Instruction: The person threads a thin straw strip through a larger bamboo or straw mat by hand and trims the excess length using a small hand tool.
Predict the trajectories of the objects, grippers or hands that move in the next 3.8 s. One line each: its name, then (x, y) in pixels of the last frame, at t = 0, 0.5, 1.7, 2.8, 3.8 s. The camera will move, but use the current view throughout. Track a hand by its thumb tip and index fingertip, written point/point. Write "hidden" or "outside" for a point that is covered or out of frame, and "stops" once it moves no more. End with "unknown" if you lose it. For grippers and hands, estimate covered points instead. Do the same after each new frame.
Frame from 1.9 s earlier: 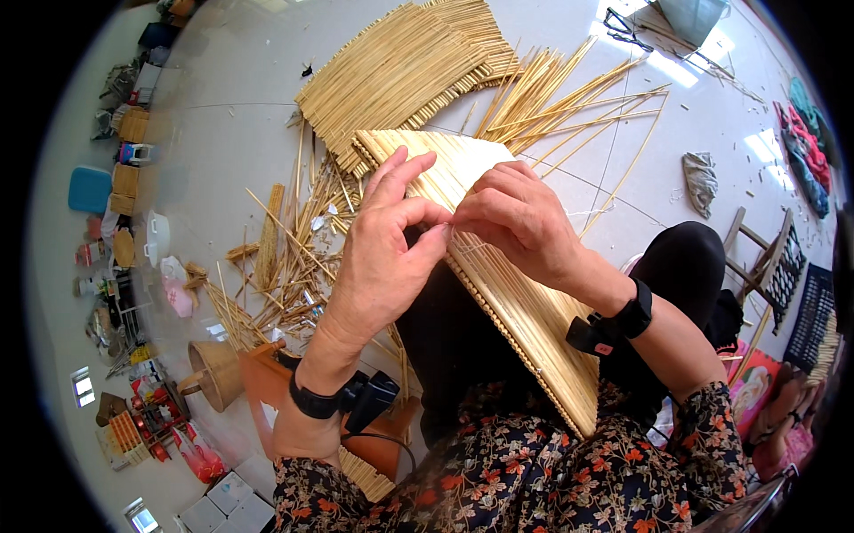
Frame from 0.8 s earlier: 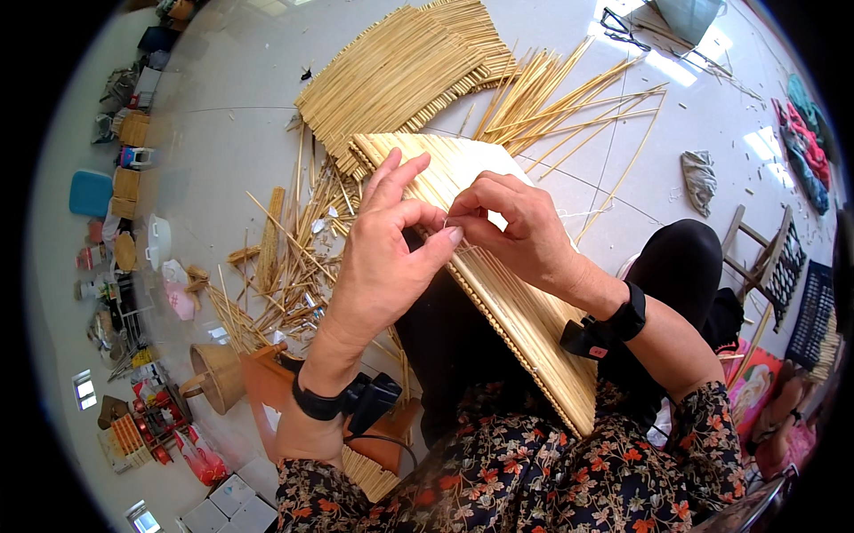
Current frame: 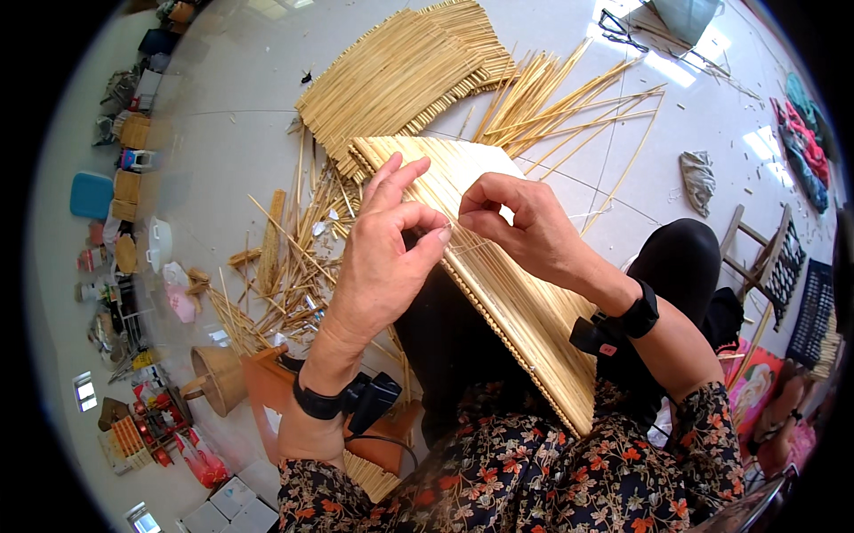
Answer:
right hand: (470, 220)/(469, 215) (474, 252)/(472, 242) (455, 221)/(454, 225) (448, 228)/(455, 231) (451, 227)/(455, 229)

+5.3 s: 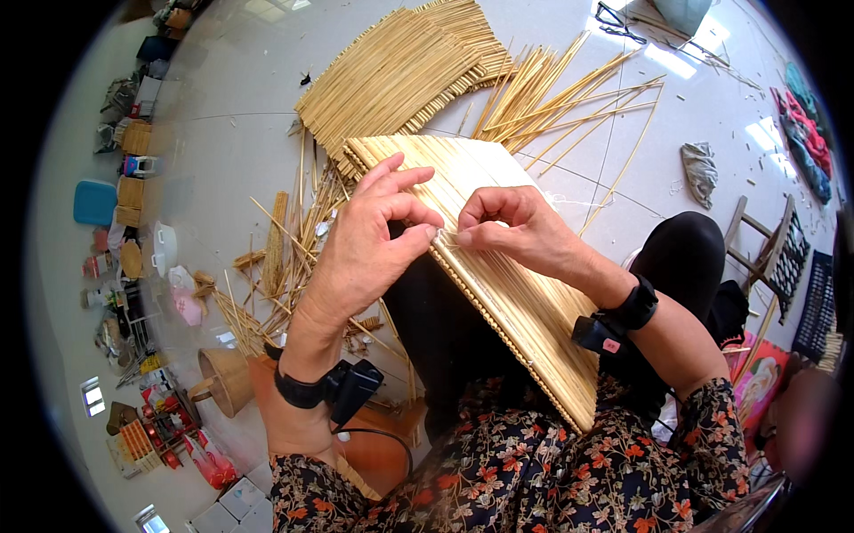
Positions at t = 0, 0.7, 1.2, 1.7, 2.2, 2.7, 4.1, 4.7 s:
left hand: (428, 234)/(435, 226) (430, 237)/(434, 228) (423, 244)/(435, 205) (444, 246)/(451, 225) (424, 225)/(427, 216) (419, 225)/(431, 209) (430, 223)/(440, 203) (437, 226)/(440, 210)
right hand: (463, 237)/(463, 240) (467, 249)/(466, 247) (469, 251)/(467, 249) (468, 252)/(467, 250) (474, 249)/(471, 251) (472, 244)/(466, 244) (462, 217)/(458, 220) (463, 215)/(457, 220)

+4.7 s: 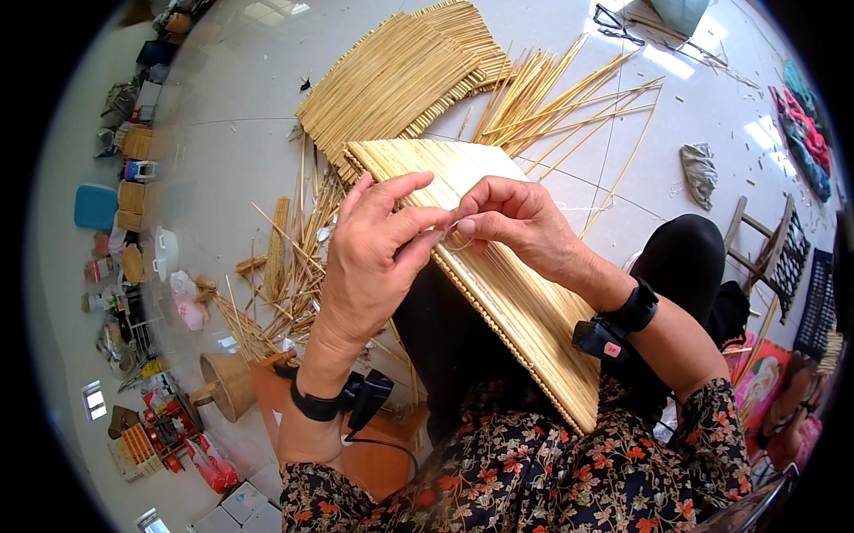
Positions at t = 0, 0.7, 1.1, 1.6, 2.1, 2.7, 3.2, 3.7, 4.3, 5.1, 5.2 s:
left hand: (438, 232)/(441, 216) (423, 233)/(433, 214) (428, 235)/(436, 215) (427, 235)/(429, 222) (429, 234)/(428, 224) (433, 238)/(432, 221) (428, 236)/(431, 226) (428, 239)/(433, 228) (419, 243)/(425, 229) (422, 247)/(420, 241) (422, 247)/(419, 241)
right hand: (464, 221)/(458, 226) (465, 216)/(459, 217) (464, 217)/(457, 220) (463, 218)/(457, 223) (472, 216)/(465, 218) (471, 216)/(466, 218) (477, 216)/(471, 221) (483, 220)/(480, 228) (482, 237)/(479, 242) (458, 246)/(460, 254) (459, 245)/(461, 254)

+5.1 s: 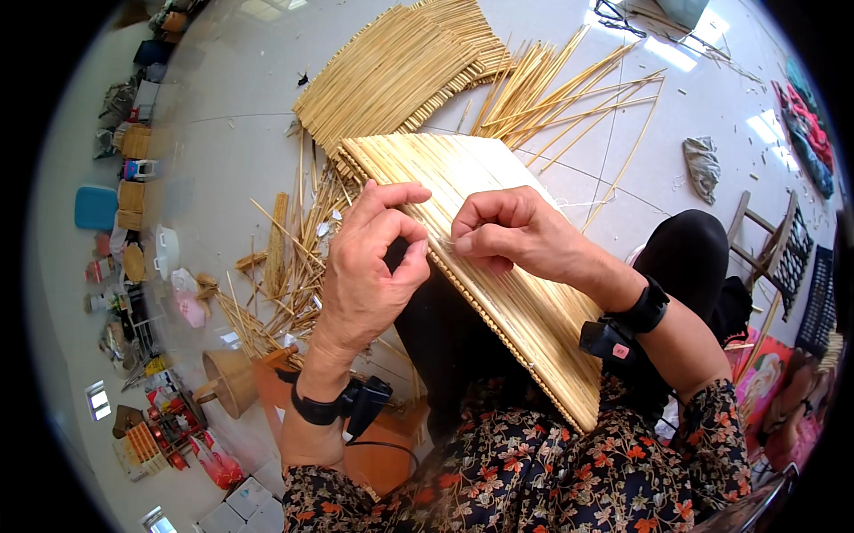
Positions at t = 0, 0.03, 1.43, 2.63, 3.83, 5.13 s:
left hand: (419, 244)/(417, 239) (419, 245)/(416, 239) (427, 239)/(427, 230) (427, 244)/(431, 229) (426, 238)/(425, 227) (424, 242)/(424, 240)
right hand: (456, 243)/(459, 251) (457, 243)/(459, 252) (464, 230)/(462, 238) (463, 227)/(458, 234) (463, 225)/(459, 232) (463, 236)/(456, 243)

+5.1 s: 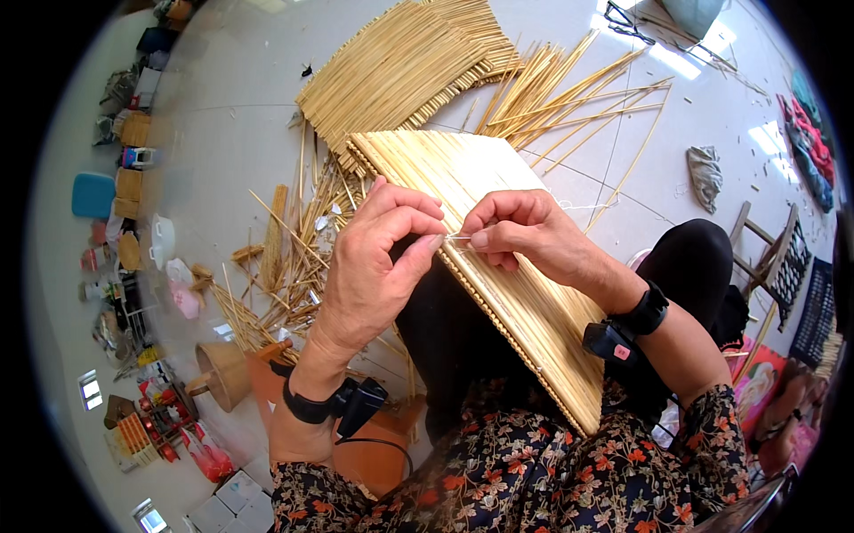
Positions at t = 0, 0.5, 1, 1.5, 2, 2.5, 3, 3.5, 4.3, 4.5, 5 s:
left hand: (434, 240)/(434, 238) (433, 245)/(429, 242) (437, 241)/(432, 238) (438, 240)/(433, 238) (428, 224)/(431, 217) (437, 201)/(457, 187) (436, 217)/(453, 213) (439, 232)/(436, 228) (433, 234)/(442, 220) (435, 238)/(445, 224) (429, 231)/(424, 229)
right hand: (473, 235)/(465, 243) (471, 215)/(465, 230) (469, 214)/(466, 229) (464, 230)/(459, 236) (459, 228)/(456, 236) (487, 206)/(468, 195) (487, 206)/(475, 198) (472, 227)/(471, 236) (473, 229)/(468, 236) (473, 230)/(466, 236) (467, 236)/(462, 245)

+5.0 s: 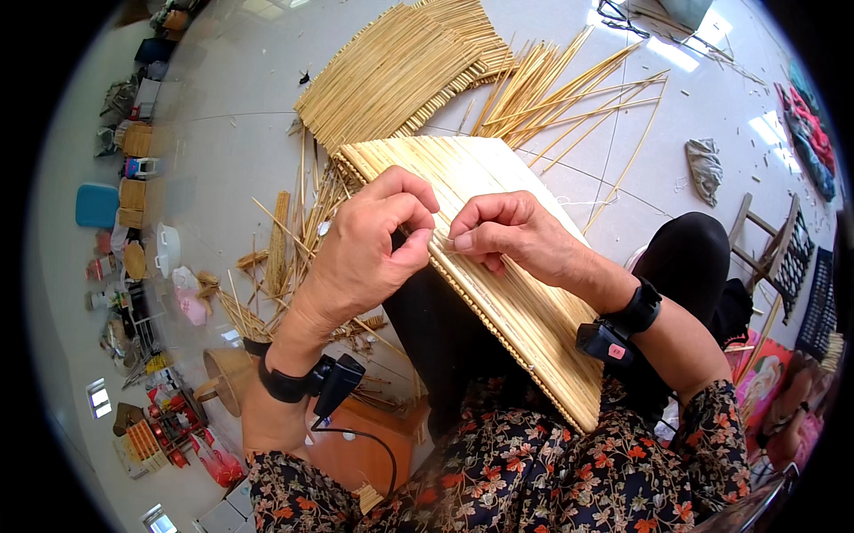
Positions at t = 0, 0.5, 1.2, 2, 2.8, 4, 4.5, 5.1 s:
right hand: (459, 239)/(454, 248) (461, 223)/(453, 237) (453, 231)/(450, 237) (454, 218)/(451, 227) (452, 230)/(453, 237) (464, 235)/(458, 243) (469, 223)/(457, 229) (462, 225)/(454, 235)

